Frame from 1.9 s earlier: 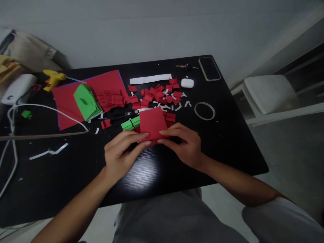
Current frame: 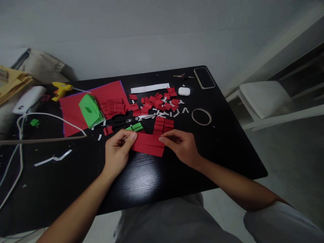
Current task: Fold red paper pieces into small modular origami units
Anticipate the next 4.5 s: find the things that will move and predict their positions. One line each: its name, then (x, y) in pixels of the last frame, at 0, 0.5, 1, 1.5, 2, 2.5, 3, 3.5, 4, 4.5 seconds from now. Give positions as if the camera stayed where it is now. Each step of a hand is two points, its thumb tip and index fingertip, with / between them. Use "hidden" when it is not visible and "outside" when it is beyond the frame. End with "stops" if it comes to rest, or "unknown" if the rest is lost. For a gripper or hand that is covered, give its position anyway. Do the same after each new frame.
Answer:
long red paper strip: (149, 144) (149, 144) (153, 152) (155, 163) (151, 171) (149, 168) (157, 166) (159, 166) (161, 159) (160, 164)
left hand: (138, 133)/(137, 138) (137, 132)/(138, 137) (147, 139)/(145, 142) (151, 147)/(149, 151) (149, 155)/(149, 158) (147, 151)/(146, 154) (151, 150)/(149, 154) (151, 150)/(149, 154) (145, 149)/(145, 151) (148, 150)/(147, 155)
right hand: (159, 138)/(160, 138) (159, 137)/(161, 137) (156, 145)/(157, 145) (155, 147)/(157, 147) (157, 154)/(158, 154) (158, 144)/(160, 144) (152, 156)/(155, 155) (152, 155)/(154, 155) (155, 148)/(157, 148) (153, 153)/(155, 154)

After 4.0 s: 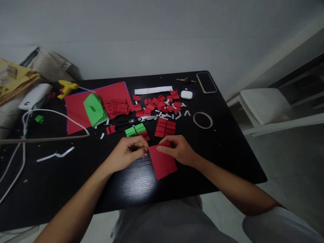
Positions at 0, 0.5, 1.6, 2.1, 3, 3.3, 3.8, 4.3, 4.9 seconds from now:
long red paper strip: (163, 160) (161, 165) (160, 157) (160, 158) (154, 143) stops
left hand: (147, 149)/(147, 152) (150, 151)/(148, 155) (150, 149)/(155, 140) (152, 148)/(154, 141) (148, 140)/(145, 138) stops
right hand: (157, 149)/(158, 148) (155, 153)/(157, 154) (158, 142)/(158, 143) (157, 143)/(156, 145) (161, 138)/(158, 143) (159, 140)/(158, 143) stops

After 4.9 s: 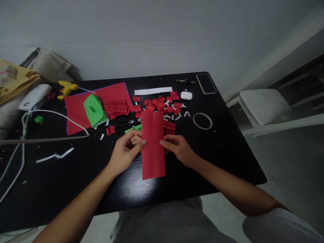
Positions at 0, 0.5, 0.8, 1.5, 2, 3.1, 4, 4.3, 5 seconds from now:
long red paper strip: (153, 144) (153, 145) (155, 146) (155, 155) (157, 150) (158, 149) (157, 143) (154, 145) (155, 153)
small folded red paper unit: hidden hidden (123, 108) (123, 108) (123, 108) (121, 108) (145, 126) (155, 133) (148, 142)
left hand: (148, 141)/(145, 138) (148, 141)/(146, 138) (148, 142)/(147, 139) (151, 149)/(152, 139) (150, 149)/(154, 143) (121, 116)/(121, 111) (139, 131)/(140, 124) (150, 142)/(152, 140) (153, 145)/(151, 140)
right hand: (159, 141)/(159, 145) (158, 142)/(159, 145) (158, 143)/(158, 142) (162, 144)/(156, 142) (166, 144)/(158, 139) (162, 142)/(157, 138) (161, 144)/(163, 132) (162, 140)/(161, 134) (161, 141)/(157, 136)

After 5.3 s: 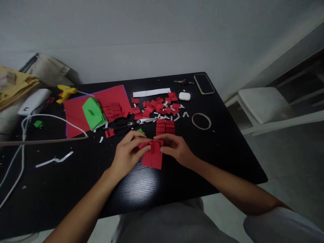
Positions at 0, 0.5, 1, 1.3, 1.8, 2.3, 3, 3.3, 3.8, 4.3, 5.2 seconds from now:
right hand: (159, 150)/(155, 139) (156, 148)/(154, 139) (158, 145)/(156, 138) (158, 145)/(156, 139) (158, 145)/(158, 139) (158, 145)/(158, 139) (157, 149)/(158, 141) (157, 150)/(158, 142) (157, 149)/(158, 142) (159, 145)/(160, 139) (157, 149)/(161, 141)

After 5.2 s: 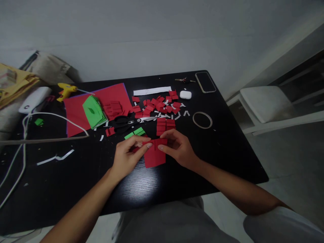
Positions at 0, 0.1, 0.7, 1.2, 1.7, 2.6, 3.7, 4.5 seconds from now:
left hand: (150, 145)/(149, 141) (150, 145)/(149, 141) (150, 145)/(149, 141) (151, 145)/(150, 141) (152, 144)/(150, 141) (150, 143)/(149, 137) (149, 145)/(143, 139) (157, 148)/(154, 143)
right hand: (158, 147)/(162, 139) (157, 149)/(162, 140) (156, 148)/(162, 140) (156, 149)/(159, 141) (157, 149)/(162, 143) (159, 146)/(160, 144) (161, 147)/(158, 149) (155, 151)/(157, 148)

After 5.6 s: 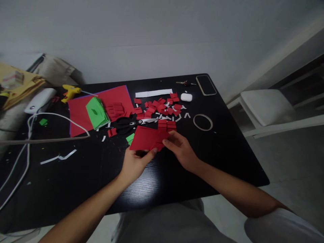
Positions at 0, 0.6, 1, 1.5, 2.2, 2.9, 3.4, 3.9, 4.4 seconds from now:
long red paper strip: (147, 139) (156, 145) (156, 146) (157, 133) (156, 132) (157, 138) (156, 134) stops
left hand: (156, 148)/(153, 149) (149, 151)/(154, 149) (149, 151)/(152, 149) (150, 147)/(141, 139) (150, 147)/(149, 146) (151, 148)/(150, 145) (150, 149)/(155, 147) (152, 148)/(155, 144) (153, 147)/(153, 142)
right hand: (162, 141)/(165, 140) (160, 149)/(159, 145) (160, 149)/(159, 145) (160, 145)/(171, 136) (161, 146)/(164, 140) (166, 141)/(164, 146) (160, 147)/(158, 143) (160, 146)/(161, 145) (160, 146)/(164, 145)

